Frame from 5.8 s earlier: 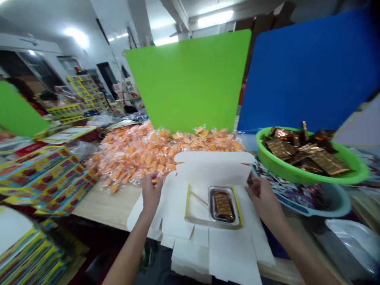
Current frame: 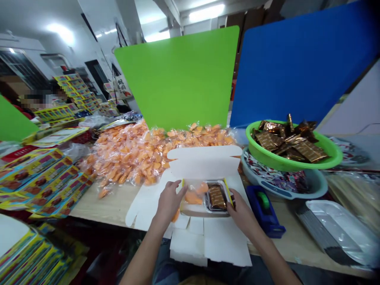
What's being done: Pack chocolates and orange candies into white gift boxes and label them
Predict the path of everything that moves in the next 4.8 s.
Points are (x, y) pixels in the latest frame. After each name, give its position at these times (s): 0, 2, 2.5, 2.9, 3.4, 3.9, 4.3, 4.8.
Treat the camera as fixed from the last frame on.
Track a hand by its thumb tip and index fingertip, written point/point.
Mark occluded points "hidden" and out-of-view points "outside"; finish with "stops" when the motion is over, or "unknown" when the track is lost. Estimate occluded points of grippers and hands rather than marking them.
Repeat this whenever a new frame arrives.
white cardboard gift box with colorful printed exterior: (205, 192) (206, 192) (206, 194) (204, 197) (204, 201) (205, 205) (205, 207) (204, 209)
gold foil chocolate packet: (217, 197) (217, 197) (218, 199) (217, 201) (217, 203) (218, 216) (218, 224) hidden
orange candies in clear wrapping: (195, 195) (196, 195) (197, 197) (197, 203) (196, 205) (194, 215) (194, 220) hidden
small foil tray: (216, 196) (216, 196) (218, 200) (217, 201) (218, 205) (218, 219) (219, 226) hidden
left hand: (186, 186)/(184, 184) (175, 166)/(175, 163) unknown
right hand: (229, 202)/(228, 189) (231, 167)/(234, 169) (230, 175)/(226, 178) unknown

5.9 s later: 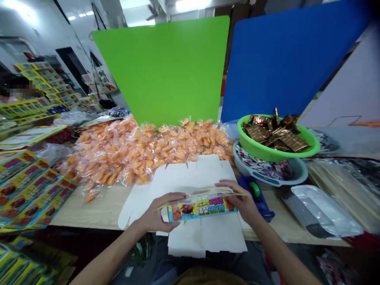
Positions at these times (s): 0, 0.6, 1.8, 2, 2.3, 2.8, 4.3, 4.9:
white cardboard gift box with colorful printed exterior: (199, 207) (198, 194) (199, 195) (199, 196) (200, 197) (201, 198) (193, 186) (200, 184)
left hand: (178, 223)/(185, 200) (175, 203)/(176, 192) (179, 203)/(178, 192) (172, 199)/(174, 186) (167, 185)/(161, 195) (169, 186)/(166, 205) (176, 191)/(175, 190) (190, 188)/(200, 182)
right hand: (228, 196)/(220, 187) (223, 172)/(226, 185) (226, 193)/(218, 179) (223, 197)/(219, 181) (222, 195)/(218, 181) (222, 196)/(218, 183) (211, 179)/(204, 171) (213, 181)/(206, 170)

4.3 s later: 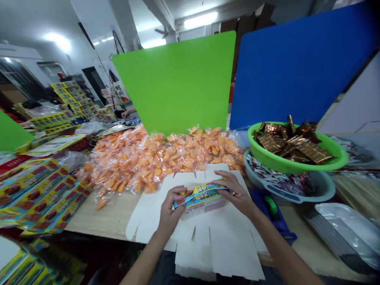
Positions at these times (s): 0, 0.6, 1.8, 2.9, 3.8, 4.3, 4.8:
white cardboard gift box with colorful printed exterior: (202, 198) (209, 196) (211, 197) (213, 192) stops
left hand: (184, 202)/(183, 201) (199, 200)/(209, 193) (204, 198)/(211, 190) (208, 196)/(214, 189) (206, 193)/(208, 185) stops
right hand: (221, 191)/(214, 182) (224, 193)/(216, 181) (289, 229)/(289, 231) (240, 194)/(245, 185) (255, 201)/(254, 197) (281, 222)/(281, 225) (296, 229)/(296, 238)

